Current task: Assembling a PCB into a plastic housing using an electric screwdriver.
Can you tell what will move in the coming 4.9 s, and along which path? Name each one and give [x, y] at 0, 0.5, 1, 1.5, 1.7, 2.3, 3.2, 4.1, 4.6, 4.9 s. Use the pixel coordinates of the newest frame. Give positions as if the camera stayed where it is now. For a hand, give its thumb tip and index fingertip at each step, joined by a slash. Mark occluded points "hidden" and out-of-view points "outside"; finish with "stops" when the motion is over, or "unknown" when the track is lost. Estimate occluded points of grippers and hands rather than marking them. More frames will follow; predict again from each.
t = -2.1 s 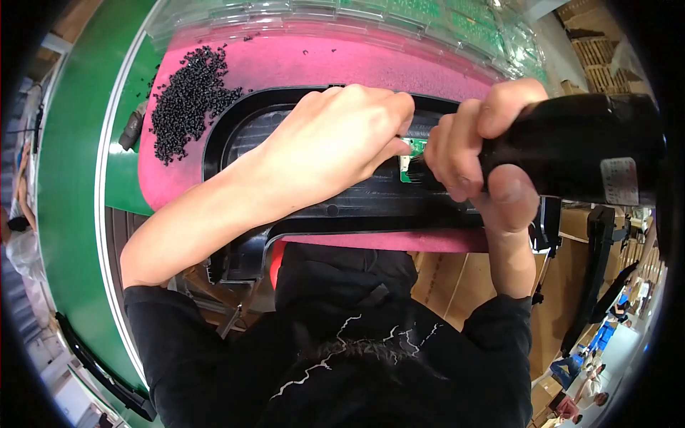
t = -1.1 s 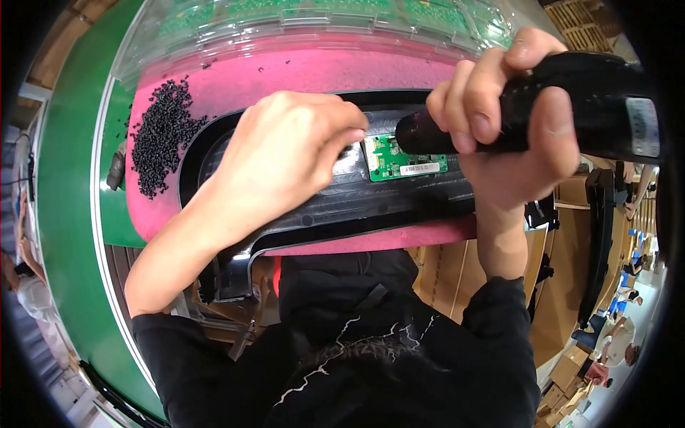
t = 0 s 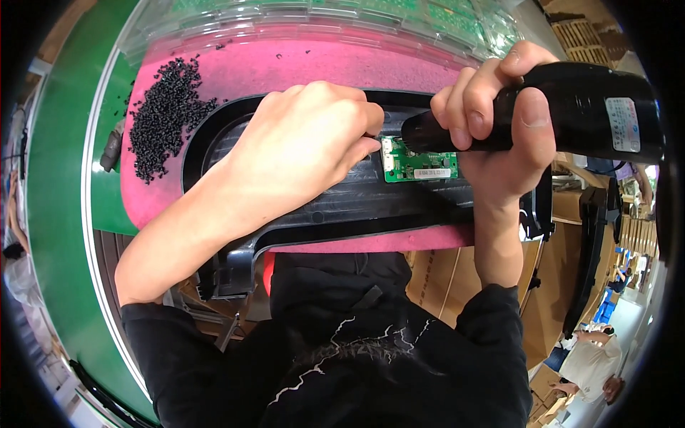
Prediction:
black electric screwdriver: [535, 112] [533, 92] [551, 182] [593, 174] [578, 160] [572, 108] [531, 88] [551, 125] stops
black plastic housing: [364, 187] [364, 187] [364, 187] [364, 187] [364, 187] [364, 187] [369, 136] hidden hidden hidden
green circuit board: [420, 159] [420, 159] [420, 159] [420, 159] [420, 159] [420, 159] [367, 155] hidden hidden hidden
black plastic housing: hidden hidden hidden hidden hidden [588, 259] [588, 259] [588, 264] [582, 252] [600, 251]
left hand: [368, 144]/[361, 129] [372, 147]/[362, 135] [390, 161]/[392, 146] [378, 169]/[394, 132] [372, 159]/[388, 131] [368, 153]/[381, 132] [262, 157]/[255, 141] unknown
right hand: [545, 101]/[507, 55] [508, 87]/[465, 45] [625, 254]/[630, 172] [608, 204]/[589, 134] [584, 164]/[566, 117] [539, 140]/[536, 112] [531, 59]/[518, 72] [604, 239]/[596, 238] [580, 250]/[586, 252] [604, 251]/[610, 252]

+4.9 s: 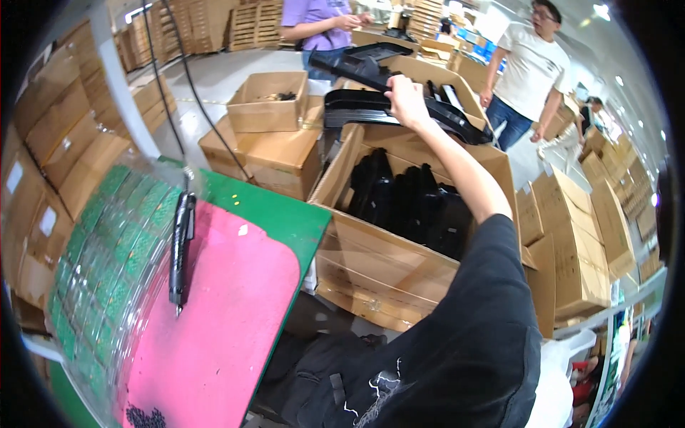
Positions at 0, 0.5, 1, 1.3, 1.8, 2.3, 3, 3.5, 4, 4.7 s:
black plastic housing: [396, 91] [275, 239] [243, 334] [234, 334] [245, 344] [226, 339] [233, 279] stops
green circuit board: hidden hidden hidden [101, 192] [94, 206] [71, 299] [145, 354] [188, 339] [187, 334] [220, 324]
right hand: [388, 94]/[389, 84] [303, 281]/[291, 278] [162, 277]/[152, 272] [117, 221]/[107, 211] [110, 211]/[96, 208] [79, 296]/[63, 290] [199, 308]/[149, 285] [238, 312]/[209, 295] [241, 310]/[211, 294] [219, 323]/[195, 302]

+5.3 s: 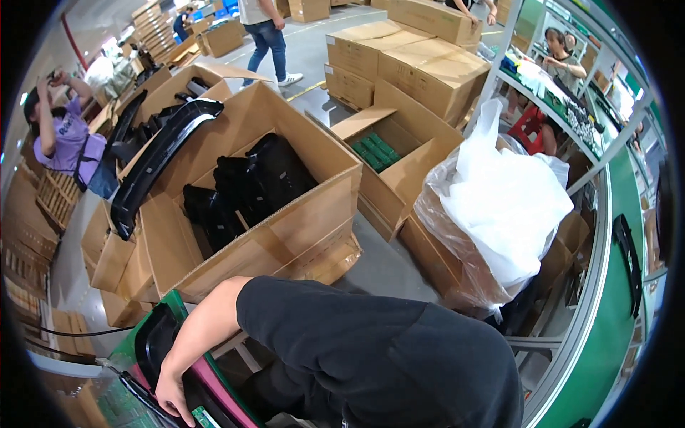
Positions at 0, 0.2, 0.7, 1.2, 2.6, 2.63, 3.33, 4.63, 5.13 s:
black electric screwdriver: [148, 400] [148, 400] [148, 400] [148, 400] [148, 400] [148, 400] outside hidden hidden
right hand: [194, 424]/[181, 414] [182, 421]/[179, 411] [169, 419]/[169, 409] [179, 420]/[180, 413] [138, 386]/[119, 373] [138, 385]/[119, 371] outside/[119, 416] unknown

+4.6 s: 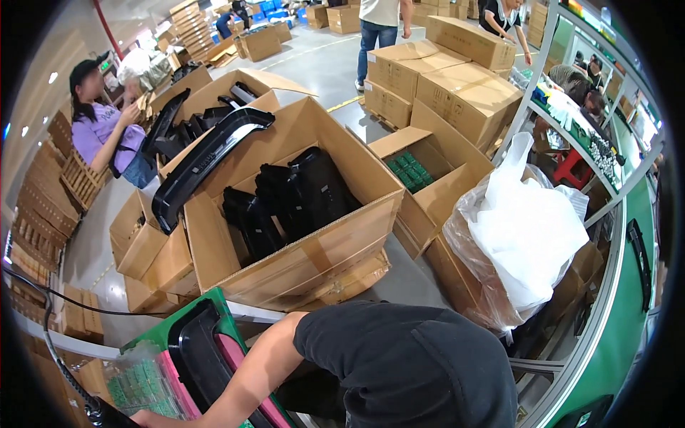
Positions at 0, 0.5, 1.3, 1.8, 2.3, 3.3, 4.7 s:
black electric screwdriver: [112, 417] outside outside [174, 390] [167, 386] [169, 395] [183, 417]
right hand: outside outside outside [152, 415]/[149, 424] [164, 410]/[167, 407] [160, 414]/[162, 416] outside

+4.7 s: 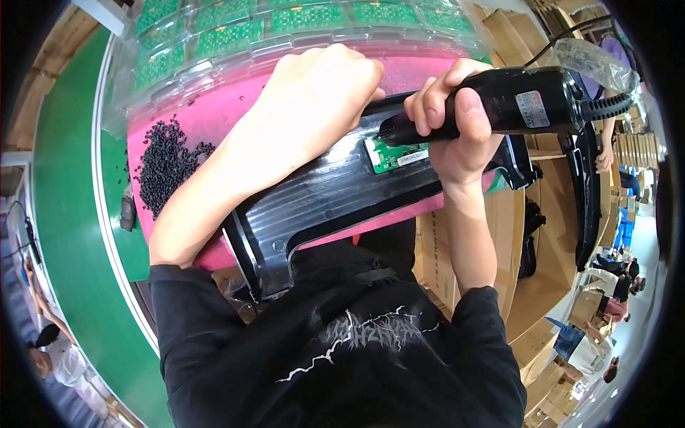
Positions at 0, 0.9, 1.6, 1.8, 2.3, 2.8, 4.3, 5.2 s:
black electric screwdriver: [487, 105] [548, 176] [514, 168] [500, 161] [483, 153] [553, 198] [463, 50] [462, 59]
black plastic housing: [364, 177] [364, 177] [364, 177] [364, 177] [364, 177] [364, 177] [399, 141] [133, 274]
green circuit board: [397, 153] [397, 153] [397, 153] [397, 153] [397, 153] [397, 153] [368, 130] [129, 283]
left hand: [373, 88]/[360, 84] [406, 142]/[407, 125] [384, 122]/[367, 111] [387, 120]/[365, 112] [374, 128]/[369, 117] [404, 157]/[401, 141] [264, 105]/[253, 90] [105, 330]/[98, 318]
right hand: [460, 90]/[446, 78] [625, 238]/[611, 166] [516, 181]/[482, 130] [489, 169]/[463, 127] [438, 173]/[429, 132] [604, 262]/[589, 177] [461, 33]/[466, 48] [577, 190]/[589, 193]

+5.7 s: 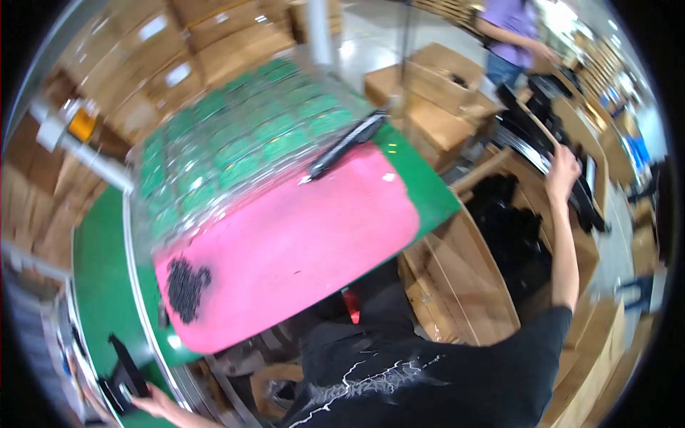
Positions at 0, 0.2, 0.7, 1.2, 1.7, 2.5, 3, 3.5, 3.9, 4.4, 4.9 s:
black electric screwdriver: [345, 147] [345, 147] [345, 147] [345, 147] [345, 147] [345, 147] [345, 147] [345, 147] [345, 147] [345, 147] [348, 129]
black plastic housing: [123, 380] [128, 365] [155, 401] stops
green circuit board: [125, 392] [130, 375] [153, 405] stops
black plastic housing: [551, 155] [520, 137] [336, 233] [354, 213] [355, 215] [329, 254] stops
green circuit board: hidden hidden hidden hidden hidden [223, 214] [322, 216] [328, 244] stops
left hand: [141, 379]/[131, 381] [141, 364]/[136, 361] [162, 193]/[153, 177] [176, 143]/[174, 131] [173, 151]/[170, 149] [212, 217]/[220, 211] [296, 249]/[274, 188] [308, 268]/[305, 241] [309, 266]/[303, 238] [310, 269]/[304, 236] [310, 259]/[304, 232]
right hand: [558, 158]/[561, 147] [534, 163]/[529, 147] [363, 271]/[354, 265] [330, 265]/[341, 257] [323, 270]/[337, 264] [264, 253]/[278, 209] [358, 232]/[353, 193] [360, 247]/[345, 220] [360, 243]/[344, 217] [367, 202]/[361, 173] [356, 103]/[370, 100]

